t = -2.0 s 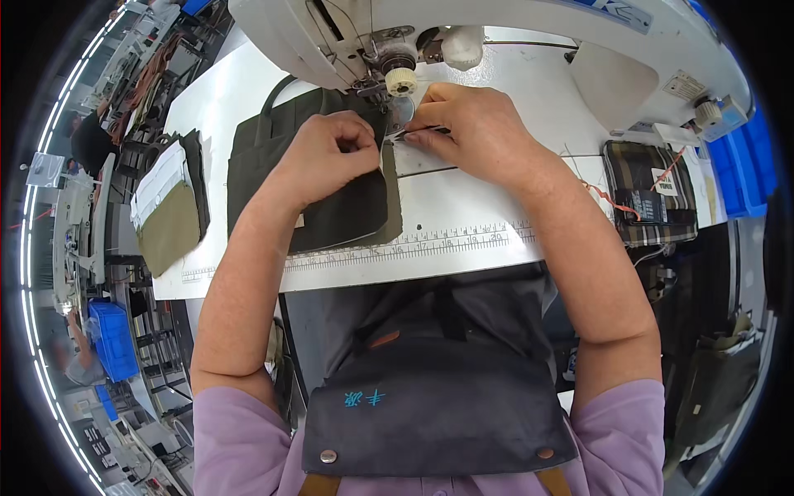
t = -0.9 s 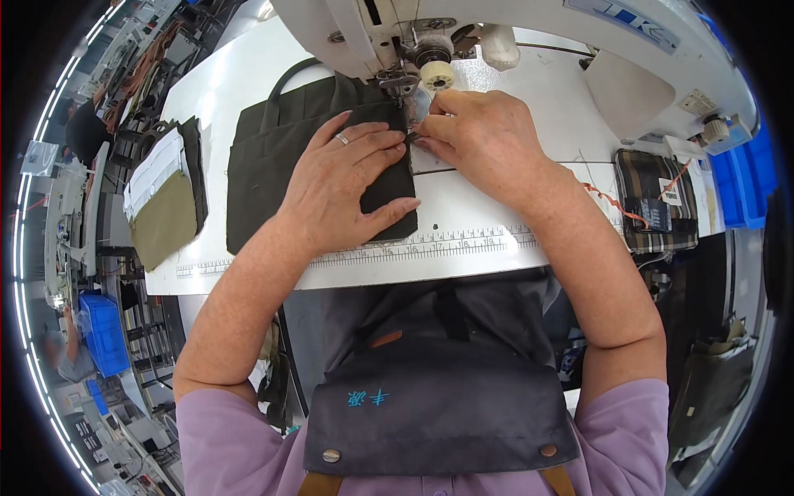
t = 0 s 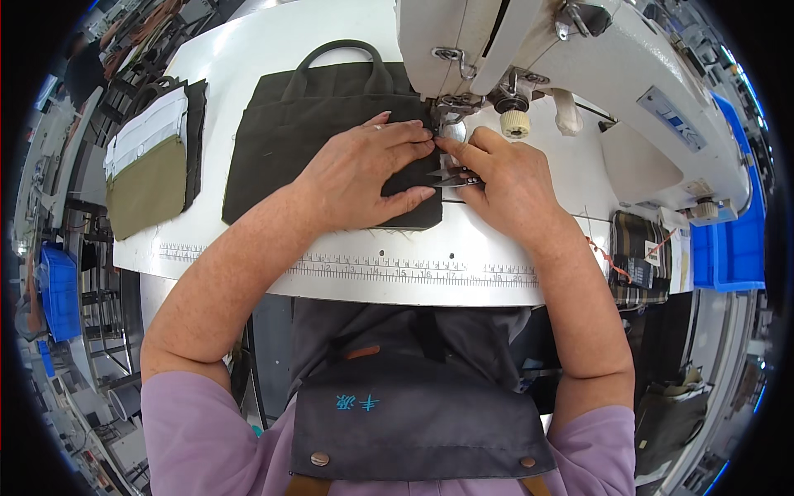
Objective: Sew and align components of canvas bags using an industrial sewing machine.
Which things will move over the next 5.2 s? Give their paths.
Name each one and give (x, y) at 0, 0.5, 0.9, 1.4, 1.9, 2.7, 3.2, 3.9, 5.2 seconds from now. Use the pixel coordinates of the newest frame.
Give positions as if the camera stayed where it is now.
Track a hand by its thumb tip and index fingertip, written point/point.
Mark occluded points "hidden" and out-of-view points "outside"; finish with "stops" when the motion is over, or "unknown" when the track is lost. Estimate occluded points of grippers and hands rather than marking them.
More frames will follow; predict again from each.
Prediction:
dark green canvas bag panel with handle and white-olive lining: (333, 144) (333, 131) (330, 126) (328, 125) (333, 127) (345, 133) (340, 129) (336, 127) (335, 105)
black thread snips on an orange cord: (457, 179) (471, 156) (484, 168) (471, 173) (474, 179) (472, 213) (468, 205) (460, 186) (461, 173)
left hand: (419, 189)/(426, 146) (418, 170)/(423, 132) (416, 161)/(422, 124) (414, 166)/(415, 123) (396, 188)/(412, 171) (411, 208)/(419, 196) (406, 187)/(408, 181) (406, 191)/(408, 179) (382, 159)/(423, 154)
right hand: (461, 182)/(447, 144) (476, 168)/(459, 139) (481, 163)/(459, 125) (474, 172)/(455, 140) (469, 182)/(457, 164) (461, 214)/(454, 203) (453, 192)/(445, 174) (454, 178)/(438, 167) (465, 182)/(444, 149)

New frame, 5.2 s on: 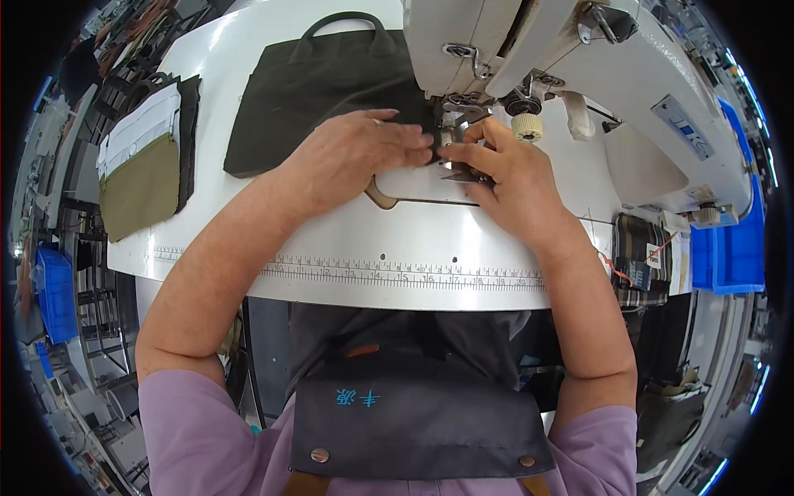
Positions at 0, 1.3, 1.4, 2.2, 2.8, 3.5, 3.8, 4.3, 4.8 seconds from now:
dark green canvas bag panel with handle and white-olive lining: (333, 102) (309, 175) (313, 179) (318, 196) (340, 211) (347, 231) (350, 225) (360, 238) (346, 230)
black thread snips on an orange cord: (464, 174) (460, 162) (462, 163) (465, 162) (504, 134) (538, 146) stops
left hand: (382, 158)/(424, 153) (400, 170)/(421, 140) (404, 171)/(421, 141) (416, 180)/(431, 141) (441, 170)/(437, 128) (396, 322)/(400, 303) (395, 317)/(416, 293) (380, 307)/(408, 291) (326, 285)/(364, 256)
right hand: (467, 182)/(446, 149) (467, 171)/(447, 137) (466, 171)/(448, 138) (467, 170)/(452, 140) (493, 129)/(504, 113) (429, 315)/(416, 313) (420, 309)/(426, 335) (443, 331)/(444, 306) (443, 316)/(441, 314)

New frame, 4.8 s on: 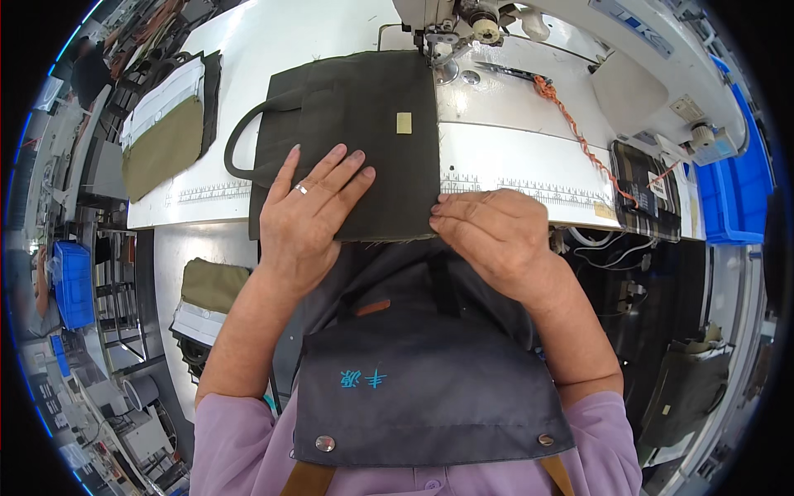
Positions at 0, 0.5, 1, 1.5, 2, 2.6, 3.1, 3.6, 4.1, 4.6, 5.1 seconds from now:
dark green canvas bag panel with handle and white-olive lining: (350, 146) (350, 143) (348, 115) (349, 69) (346, 44) (344, 38) (345, 37) (328, 62) (319, 71) (322, 76) (318, 84)
left hand: (332, 205)/(367, 172) (375, 246)/(413, 198) (417, 167)/(437, 123) (415, 99)/(420, 69) (410, 76)/(412, 61) (403, 86)/(423, 75) (401, 84)/(422, 73) (402, 92)/(420, 79) (406, 78)/(410, 73) (401, 104)/(420, 83) (397, 95)/(422, 76)
right hand: (446, 230)/(443, 222) (444, 234)/(443, 228) (454, 204)/(450, 190) (448, 134)/(458, 128) (442, 103)/(443, 98) (444, 97)/(442, 83) (447, 94)/(448, 83) (446, 93)/(443, 83) (432, 105)/(427, 89) (446, 97)/(439, 85) (449, 93)/(441, 81)

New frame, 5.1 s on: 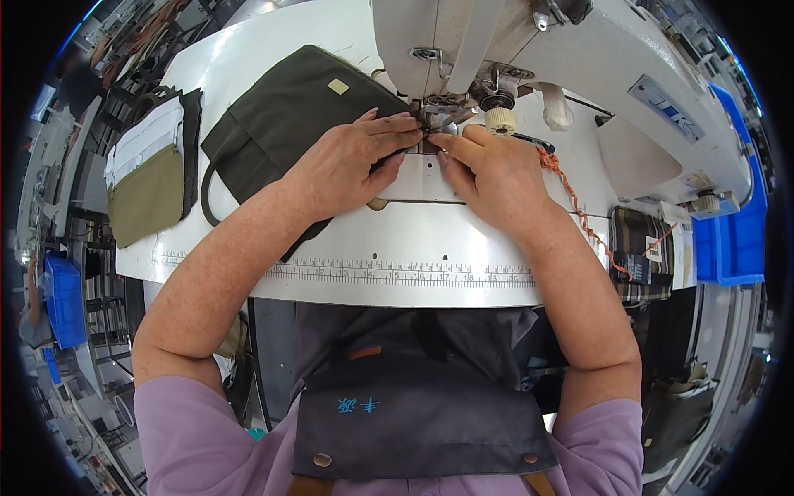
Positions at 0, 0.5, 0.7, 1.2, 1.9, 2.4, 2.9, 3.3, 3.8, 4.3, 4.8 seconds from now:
dark green canvas bag panel with handle and white-olive lining: (305, 143) (314, 200) (310, 203) (322, 217) (326, 208) (328, 215) (328, 209) (332, 206) (337, 206) (334, 203) (329, 206)
black thread snips on an orange cord: (526, 140) (526, 140) (526, 140) (526, 140) (503, 162) (521, 138) (490, 183) (473, 219) (477, 217) (464, 210) (462, 188)
left hand: (390, 157)/(418, 134) (402, 179)/(420, 148) (408, 175)/(418, 143) (419, 171)/(420, 138) (422, 170)/(426, 132) (429, 221)/(404, 202) (396, 201)/(387, 197) (397, 205)/(394, 203) (411, 231)/(414, 203) (408, 237)/(422, 200) (403, 240)/(420, 201)
right hand: (446, 157)/(438, 141) (447, 154)/(442, 144) (446, 157)/(437, 143) (443, 154)/(438, 141) (470, 140)/(474, 131) (504, 124)/(505, 113) (464, 149)/(459, 137) (449, 198)/(447, 184) (448, 204)/(446, 194) (448, 206)/(452, 197) (452, 200)/(450, 175)

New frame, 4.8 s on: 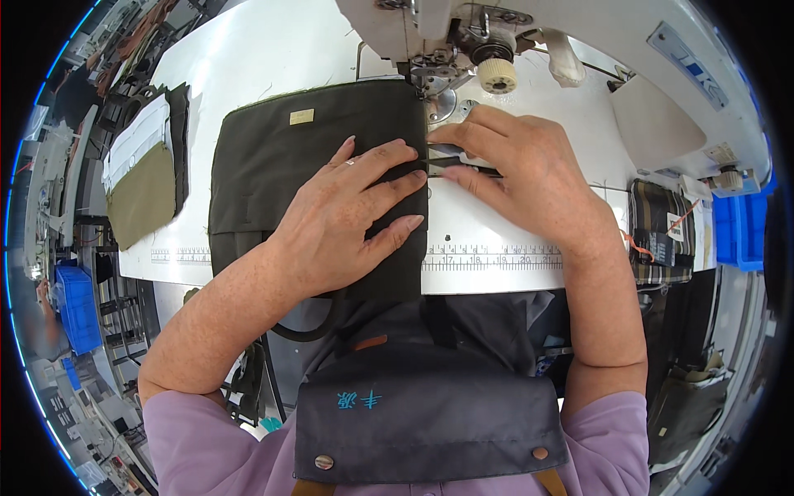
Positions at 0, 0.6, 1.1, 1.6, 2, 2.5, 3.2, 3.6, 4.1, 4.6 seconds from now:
dark green canvas bag panel with handle and white-olive lining: (320, 188) (321, 152) (322, 128) (321, 125) (321, 128) (317, 112) (301, 98) (271, 238) (252, 274) (165, 343)
black thread snips on an orange cord: (454, 159) (453, 146) (466, 135) (453, 177) (459, 168) (455, 158) (488, 112) (499, 97) (497, 84) (514, 92)
left hand: (402, 220)/(418, 177) (412, 168)/(420, 130) (412, 139)/(414, 110) (388, 155)/(402, 134) (407, 183)/(411, 140) (408, 155)/(410, 113) (392, 120)/(395, 88) (351, 351)/(354, 270) (191, 345)/(173, 332) (109, 408)/(114, 384)
right hand: (454, 174)/(449, 147) (461, 154)/(440, 121) (464, 145)/(454, 119) (453, 181)/(442, 162) (455, 178)/(441, 149) (457, 167)/(439, 129) (481, 121)/(483, 99) (488, 101)/(497, 74) (492, 91)/(494, 75) (505, 91)/(502, 80)

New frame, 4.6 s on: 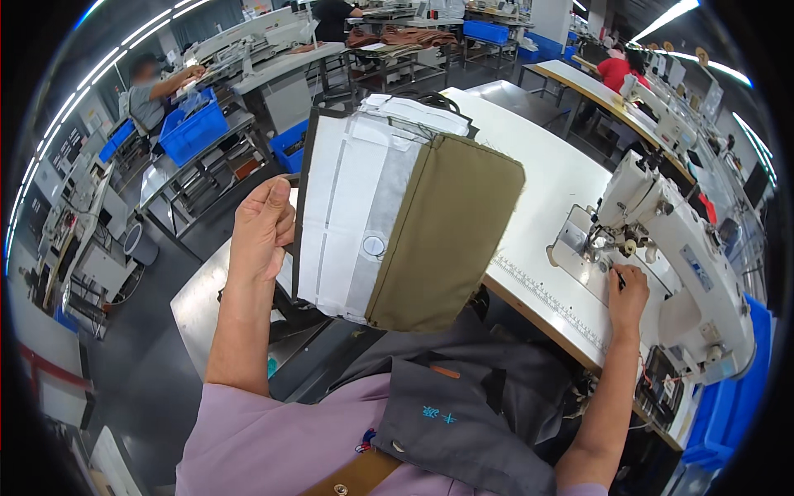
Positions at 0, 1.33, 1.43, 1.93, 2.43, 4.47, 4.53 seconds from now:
dark green canvas bag panel with handle and white-olive lining: (403, 217) (274, 226) (278, 226) (315, 267) (316, 266) (287, 241) (298, 258)
black thread snips on an orange cord: (618, 277) (633, 278) (634, 279) (637, 280) (637, 281) hidden (620, 282)
left hand: (279, 177)/(295, 179) (229, 204)/(233, 209) (237, 201)/(242, 207) (265, 261)/(260, 258) (283, 259)/(277, 243) (304, 295)/(300, 276) (301, 290)/(292, 270)
right hand: (614, 274)/(616, 268) (628, 272)/(628, 267) (629, 273)/(628, 268) (632, 276)/(632, 270) (632, 276)/(633, 269) (305, 238)/(315, 232) (308, 246)/(321, 239)

